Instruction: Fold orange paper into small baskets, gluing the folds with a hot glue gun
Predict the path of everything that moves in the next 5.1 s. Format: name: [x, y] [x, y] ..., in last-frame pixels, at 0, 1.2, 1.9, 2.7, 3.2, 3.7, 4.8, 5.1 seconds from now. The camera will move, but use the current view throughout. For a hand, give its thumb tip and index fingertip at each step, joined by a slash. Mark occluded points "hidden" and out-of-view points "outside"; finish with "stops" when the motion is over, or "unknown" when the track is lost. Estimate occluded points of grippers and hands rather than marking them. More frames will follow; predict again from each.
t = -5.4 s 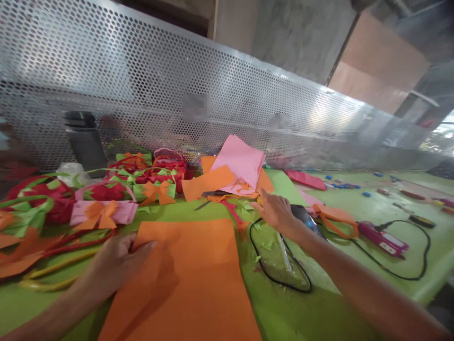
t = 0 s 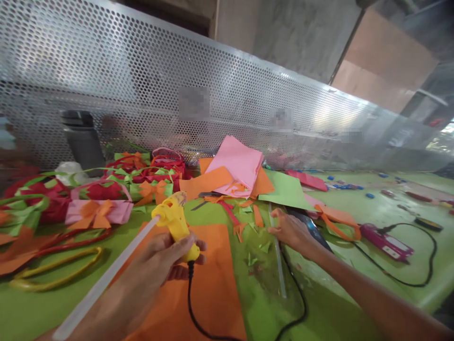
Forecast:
yellow hot glue gun: [175, 221] [185, 222] [172, 202] [166, 204] [165, 207] [153, 236] [161, 232] [161, 231]
spare clear glue stick: [277, 251] [254, 201] stops
left hand: [196, 233]/[202, 241] [206, 243]/[198, 255] [177, 233]/[169, 240] [174, 236]/[156, 240] [168, 236]/[170, 225] [165, 247]/[181, 235] [169, 255]/[179, 252] [170, 255]/[177, 252]
right hand: [271, 228]/[272, 218] [261, 185]/[263, 180] [198, 221]/[200, 220] [187, 239]/[191, 247] [204, 219]/[209, 237] [208, 229]/[200, 229] [223, 238]/[205, 248] [222, 236]/[205, 246]

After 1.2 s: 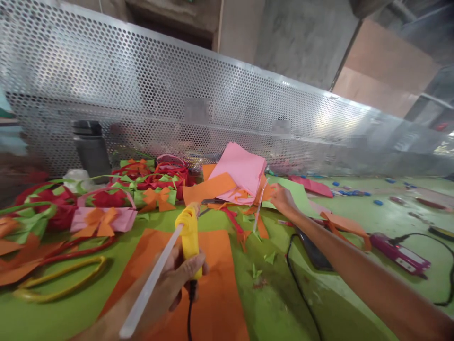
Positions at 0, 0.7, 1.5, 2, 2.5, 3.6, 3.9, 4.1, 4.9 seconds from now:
yellow hot glue gun: [189, 232] [177, 211] [171, 213] [170, 216] [159, 247] [166, 242] stops
left hand: [211, 254]/[203, 267] [181, 244]/[173, 251] [178, 246]/[161, 249] [173, 247]/[175, 234] [170, 259]/[186, 245] [174, 267]/[183, 264] [175, 267]/[182, 263] [176, 268]/[180, 266] [179, 266]/[182, 267]
right hand: [265, 192]/[267, 187] [203, 231]/[205, 230] [192, 251]/[195, 258] [209, 229]/[214, 248] [213, 240]/[205, 240] [228, 250]/[211, 260] [228, 248]/[211, 258] [226, 248]/[213, 264] [220, 244]/[209, 247]

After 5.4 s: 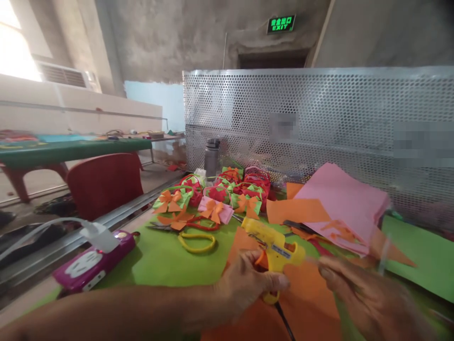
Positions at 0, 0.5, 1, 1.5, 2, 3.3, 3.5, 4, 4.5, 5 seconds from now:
yellow hot glue gun: [275, 250] [276, 250] [276, 250] [276, 251] [277, 251] [276, 250] [276, 250] [276, 250] [270, 238] [326, 240]
left hand: [296, 282]/[286, 280] [292, 285]/[288, 280] [291, 285]/[286, 281] [297, 286]/[287, 282] [295, 284]/[289, 279] [299, 284]/[287, 282] [299, 285]/[288, 281] [294, 285]/[287, 283] [295, 263]/[290, 253] [300, 270]/[301, 269]

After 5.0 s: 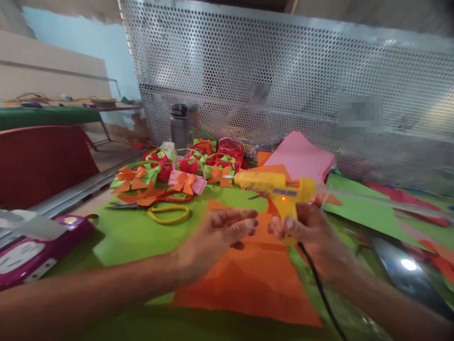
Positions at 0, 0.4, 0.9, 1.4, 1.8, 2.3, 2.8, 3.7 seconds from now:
yellow hot glue gun: [280, 192] [296, 191] [280, 204] [272, 215] [276, 220] [272, 220] [271, 220] [274, 224]
large orange paper sheet: [248, 267] [248, 267] [228, 268] stops
left hand: [257, 220]/[260, 220] [214, 214]/[211, 195] [216, 221]/[211, 203] unknown
right hand: [280, 219]/[279, 228] [286, 208]/[286, 215] [273, 219]/[266, 218] [269, 231]/[267, 235] [273, 242]/[274, 244] [270, 240]/[272, 244] [271, 243]/[272, 244] [273, 247]/[272, 242]

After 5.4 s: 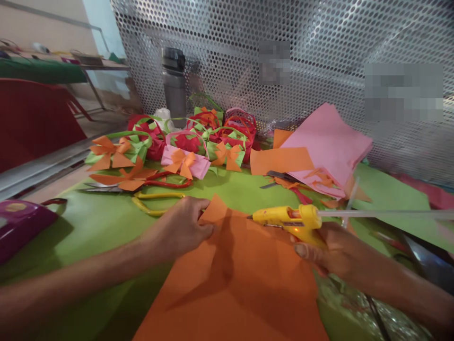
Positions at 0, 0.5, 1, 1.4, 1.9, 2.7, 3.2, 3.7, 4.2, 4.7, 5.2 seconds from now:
yellow hot glue gun: [294, 221] [296, 225] [301, 215] [305, 206] [294, 212] stops
large orange paper sheet: [236, 281] [237, 281] [237, 280] [241, 285] [245, 289] [246, 280] [243, 277] [252, 276] [254, 279] [254, 280] [250, 279]
left hand: [211, 225]/[202, 227] [211, 226]/[203, 228] [211, 226]/[201, 227] [211, 221]/[200, 224] [227, 214]/[225, 211] [243, 218]/[243, 223] [248, 200]/[240, 201] [254, 211]/[242, 217] [235, 236]/[236, 237] [238, 229]/[244, 232] [236, 225]/[242, 229]

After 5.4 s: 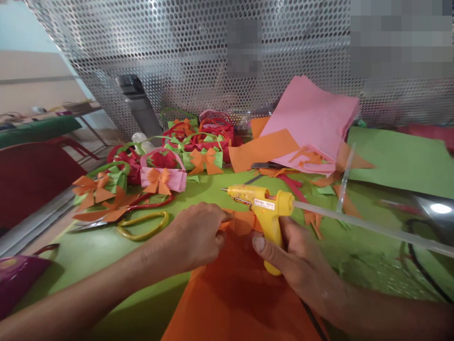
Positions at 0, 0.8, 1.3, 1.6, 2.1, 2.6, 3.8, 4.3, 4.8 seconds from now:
large orange paper sheet: [236, 286] [233, 288] [231, 287] [232, 288] [234, 282] [234, 282] [237, 285] [245, 289] [250, 285]
left hand: [215, 235]/[227, 238] [219, 233]/[224, 239] [217, 237]/[228, 234] [225, 234]/[231, 236] [187, 235]/[216, 217] [197, 235]/[212, 229] [199, 238]/[223, 229] [216, 243]/[225, 243] [218, 244]/[225, 234]
right hand: [253, 235]/[259, 236] [252, 237]/[250, 224] [252, 236]/[254, 234] [251, 236]/[255, 236] [252, 236]/[252, 236] [252, 236]/[253, 238] [252, 232]/[253, 236] stops

